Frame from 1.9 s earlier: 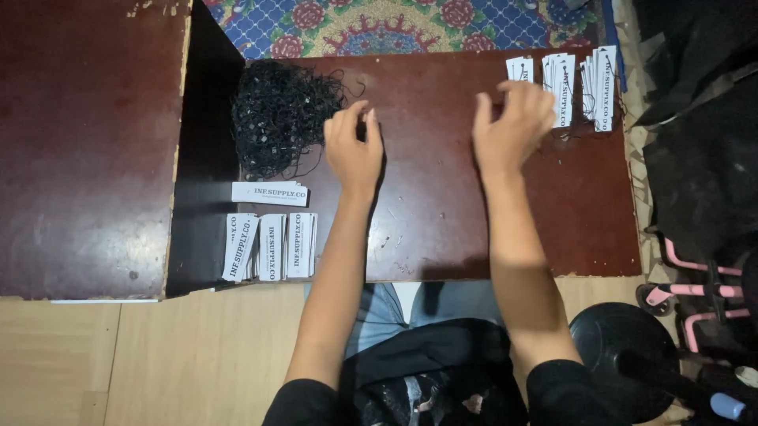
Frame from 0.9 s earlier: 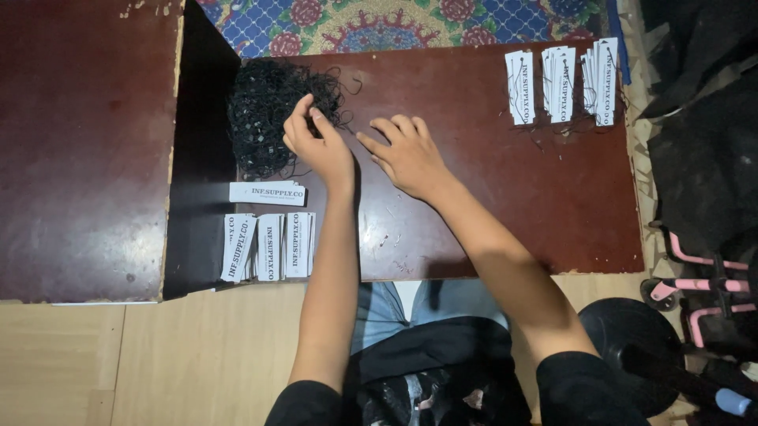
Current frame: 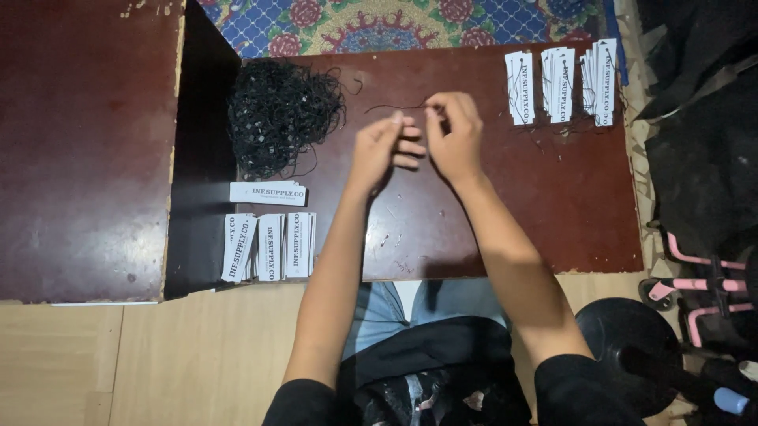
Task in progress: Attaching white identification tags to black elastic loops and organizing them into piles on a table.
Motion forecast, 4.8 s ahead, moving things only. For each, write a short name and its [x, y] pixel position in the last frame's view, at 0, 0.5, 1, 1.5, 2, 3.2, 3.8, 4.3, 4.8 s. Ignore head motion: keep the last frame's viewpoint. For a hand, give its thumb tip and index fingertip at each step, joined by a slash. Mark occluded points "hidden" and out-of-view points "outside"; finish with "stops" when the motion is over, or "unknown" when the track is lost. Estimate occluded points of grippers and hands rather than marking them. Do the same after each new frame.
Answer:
white printed tag: [267, 194] [267, 194] [267, 194] [267, 194] [262, 196] [364, 116] [410, 112] [431, 117] [427, 118]
black elastic loop: [399, 108] [388, 139] [389, 124] [402, 131] [405, 130] [392, 128] [399, 121] [407, 119] [406, 118]
left hand: [401, 114]/[414, 120] [344, 105]/[351, 99] [386, 107]/[391, 107] [378, 108]/[384, 105] [378, 105]/[385, 104] [384, 105]/[390, 103] [396, 106]/[400, 103] [401, 111]/[408, 111] [403, 115]/[408, 113]
right hand: [430, 109]/[430, 106] [407, 146]/[410, 151] [386, 147]/[381, 141] [298, 190]/[291, 199] [284, 194]/[297, 201] [389, 122]/[379, 117] [398, 139]/[410, 127] [430, 126]/[418, 97] [432, 132]/[410, 107]

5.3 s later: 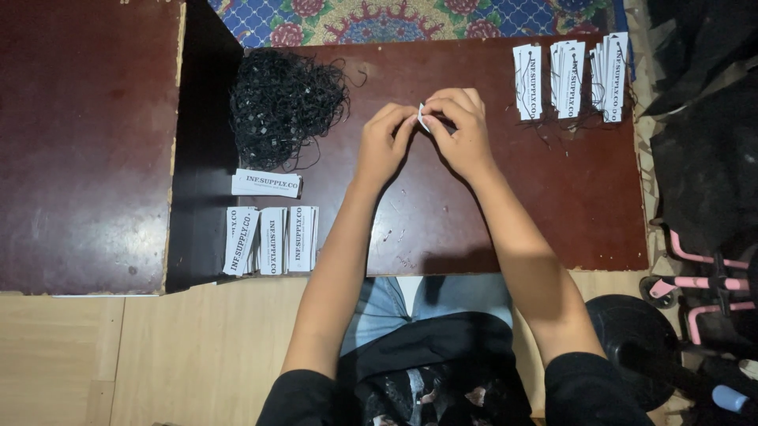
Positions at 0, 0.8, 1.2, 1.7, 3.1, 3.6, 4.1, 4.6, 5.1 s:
white printed tag: [424, 117] [404, 112] [402, 105] [408, 111] [530, 77] stops
black elastic loop: [418, 117] [397, 119] [408, 112] [404, 119] [484, 112] [484, 112] [484, 112] hidden hidden
left hand: [415, 116]/[423, 114] [376, 98]/[379, 97] [367, 95]/[373, 93] [383, 93]/[385, 91] [392, 100]/[400, 107] [391, 101]/[396, 105] [378, 109]/[377, 97] [393, 115]/[388, 113] [402, 119]/[393, 104]
right hand: [423, 117]/[423, 114] [427, 133]/[431, 142] [439, 119]/[441, 123] [411, 131]/[420, 119] [524, 84]/[528, 79] [522, 87]/[525, 80] [501, 83]/[505, 74] [454, 104]/[454, 93] [444, 109]/[446, 100]

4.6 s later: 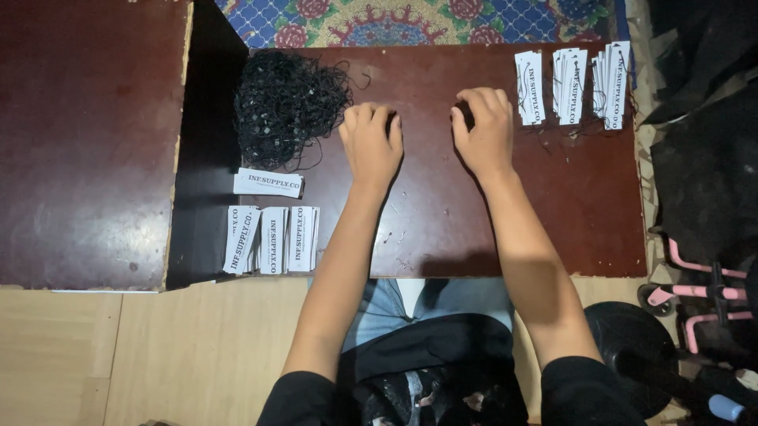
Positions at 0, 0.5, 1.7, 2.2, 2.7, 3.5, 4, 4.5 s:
black elastic loop: hidden hidden hidden hidden [326, 120] [335, 119] [346, 116] [388, 124]
left hand: [397, 119]/[391, 116] [405, 123]/[397, 108] [324, 130]/[319, 124] [327, 111]/[321, 117] [325, 119]/[325, 119] [330, 121]/[312, 100] [346, 111]/[325, 99] [390, 117]/[387, 98]
right hand: [457, 109]/[458, 98] [448, 114]/[450, 106] [444, 114]/[446, 106] [445, 114]/[447, 107] [445, 115]/[446, 109] [444, 116]/[445, 110] [423, 124]/[424, 114] [386, 138]/[392, 124]

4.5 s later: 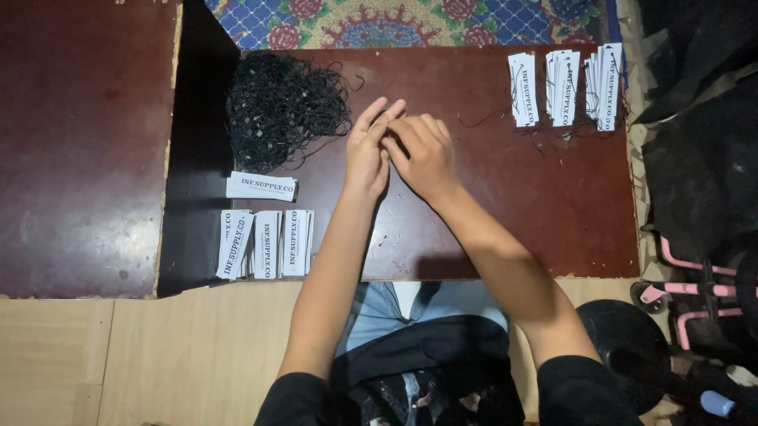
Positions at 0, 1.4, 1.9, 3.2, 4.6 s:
white printed tag: [261, 187] [261, 187] [261, 187] [383, 105] [426, 122]
black elastic loop: [384, 124] [412, 130] [420, 133] [398, 126] [406, 117]
left hand: [386, 117]/[382, 98] [368, 102]/[375, 94] [413, 137]/[413, 141] [406, 124]/[407, 124] [404, 124]/[410, 119]
right hand: [382, 139]/[388, 125] [446, 122]/[449, 124] [349, 171]/[343, 158] [404, 122]/[400, 117] [435, 133]/[410, 111]

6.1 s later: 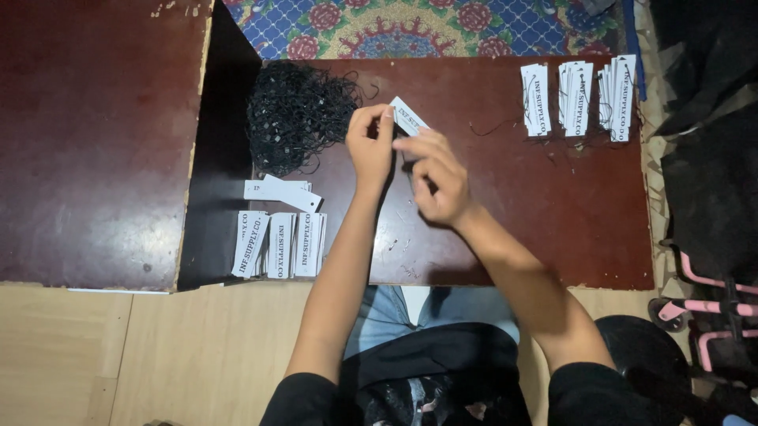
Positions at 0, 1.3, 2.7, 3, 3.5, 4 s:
white printed tag: [411, 120] [404, 118] [536, 98] stops
black elastic loop: [399, 131] [396, 133] [539, 94] [537, 94] [532, 99] [532, 99]
left hand: [388, 111]/[390, 109] [376, 109]/[379, 104] [390, 110]/[397, 108] [397, 114]/[400, 114] [368, 127]/[354, 114] [366, 118]/[355, 104]
right hand: [412, 177]/[419, 186] [415, 142]/[418, 132] [534, 125]/[547, 114] [528, 123]/[545, 112] [479, 117]/[484, 105] [457, 125]/[462, 113]

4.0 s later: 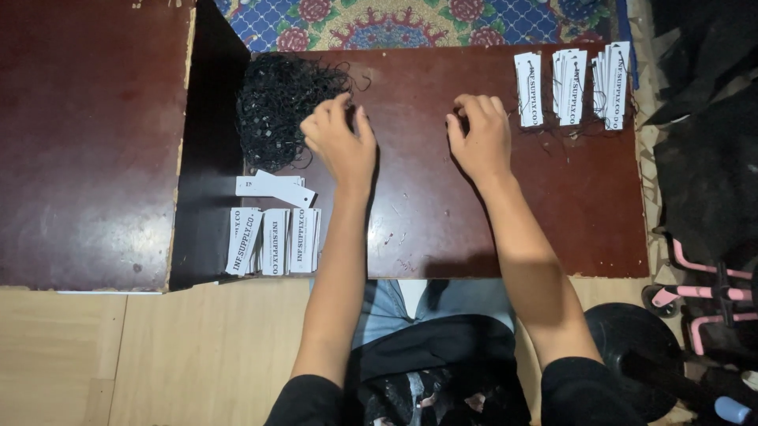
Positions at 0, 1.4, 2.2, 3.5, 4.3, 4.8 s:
white printed tag: [284, 189] [284, 189] [284, 189] [284, 189] [280, 190] [304, 178]
black elastic loop: hidden hidden [288, 117] [406, 105] [396, 117] [397, 110]
left hand: [359, 112]/[348, 98] [391, 118]/[379, 122] [389, 121]/[381, 121] [340, 98]/[350, 95] [393, 111]/[400, 115] [391, 115]/[400, 113]
right hand: [452, 118]/[456, 105] [291, 162]/[293, 165] [282, 142]/[288, 142] [450, 90]/[448, 94] [306, 195]/[298, 203] [313, 173]/[302, 180]

